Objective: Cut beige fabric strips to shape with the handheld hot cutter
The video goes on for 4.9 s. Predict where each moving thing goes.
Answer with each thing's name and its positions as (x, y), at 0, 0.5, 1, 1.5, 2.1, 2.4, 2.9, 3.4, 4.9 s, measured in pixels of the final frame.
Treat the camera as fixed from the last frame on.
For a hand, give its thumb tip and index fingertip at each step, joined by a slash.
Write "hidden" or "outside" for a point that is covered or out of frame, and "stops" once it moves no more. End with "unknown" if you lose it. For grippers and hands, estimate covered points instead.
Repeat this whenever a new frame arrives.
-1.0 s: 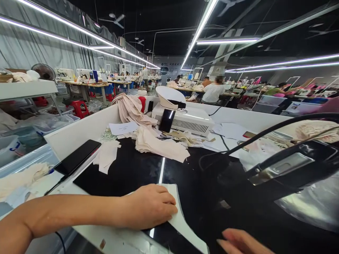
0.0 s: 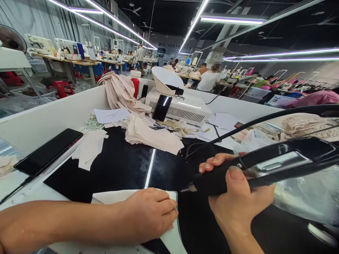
black handheld hot cutter: (262, 167) (259, 171) (257, 169) (256, 170) (259, 170) (258, 167) (254, 167) (247, 167) outside
curved beige fabric piece: (156, 215) (155, 215) (154, 215) (152, 214) (152, 213) (152, 214) (152, 214) (151, 213) (137, 191)
left hand: (172, 221)/(171, 215) (171, 223)/(172, 217) (173, 218)/(172, 212) (173, 222)/(171, 209) (176, 219)/(170, 207) (176, 218)/(171, 207) (177, 215)/(171, 208) (172, 218)/(170, 207) (178, 242)/(174, 227)
right hand: (217, 158)/(238, 156) (222, 161)/(235, 156) (218, 160)/(233, 156) (217, 161)/(231, 157) (219, 161)/(233, 157) (214, 159)/(230, 159) (213, 159)/(229, 158) (206, 158)/(221, 156) (278, 222)/(290, 204)

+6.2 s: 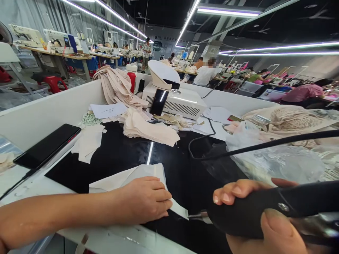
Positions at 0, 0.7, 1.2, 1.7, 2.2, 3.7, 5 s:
black handheld hot cutter: (275, 214) (256, 184) (268, 194) (265, 198) (281, 209) (249, 170) (232, 178)
curved beige fabric piece: (143, 181) (143, 181) (142, 181) (142, 181) (141, 181) (141, 200) (139, 204)
left hand: (169, 213)/(165, 205) (172, 212)/(167, 205) (170, 212)/(165, 205) (171, 211)/(166, 205) (168, 210)/(165, 205) (159, 201)/(167, 192) (157, 206)/(172, 190)
right hand: (253, 195)/(266, 179) (218, 168)/(240, 162) (230, 176)/(252, 169) (230, 183)/(245, 173) (239, 187)/(258, 181) (212, 160)/(229, 159) (196, 170)/(211, 162)

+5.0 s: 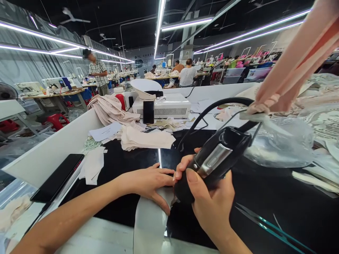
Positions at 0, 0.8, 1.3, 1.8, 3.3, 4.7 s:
black handheld hot cutter: (211, 162) (222, 156) (228, 172) hidden (206, 144) (209, 149)
curved beige fabric piece: (152, 217) (160, 200) (157, 205) (157, 208) stops
left hand: (170, 215)/(181, 194) (152, 195)/(159, 196) (158, 184)/(162, 186) (158, 188)/(162, 189) (160, 189)/(162, 190) (160, 196)/(163, 196)
right hand: (181, 164)/(195, 154) (188, 156)/(202, 148) (196, 171)/(209, 159) unknown

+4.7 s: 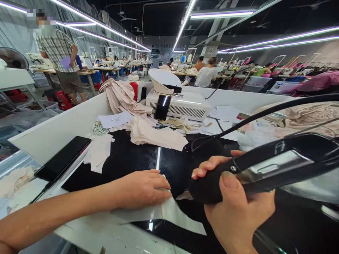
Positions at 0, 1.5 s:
black handheld hot cutter: (262, 169) (282, 197)
curved beige fabric piece: (160, 210) (151, 191)
left hand: (167, 199)/(168, 198) (169, 214)/(167, 216)
right hand: (217, 162)/(233, 153) (237, 183)/(251, 172)

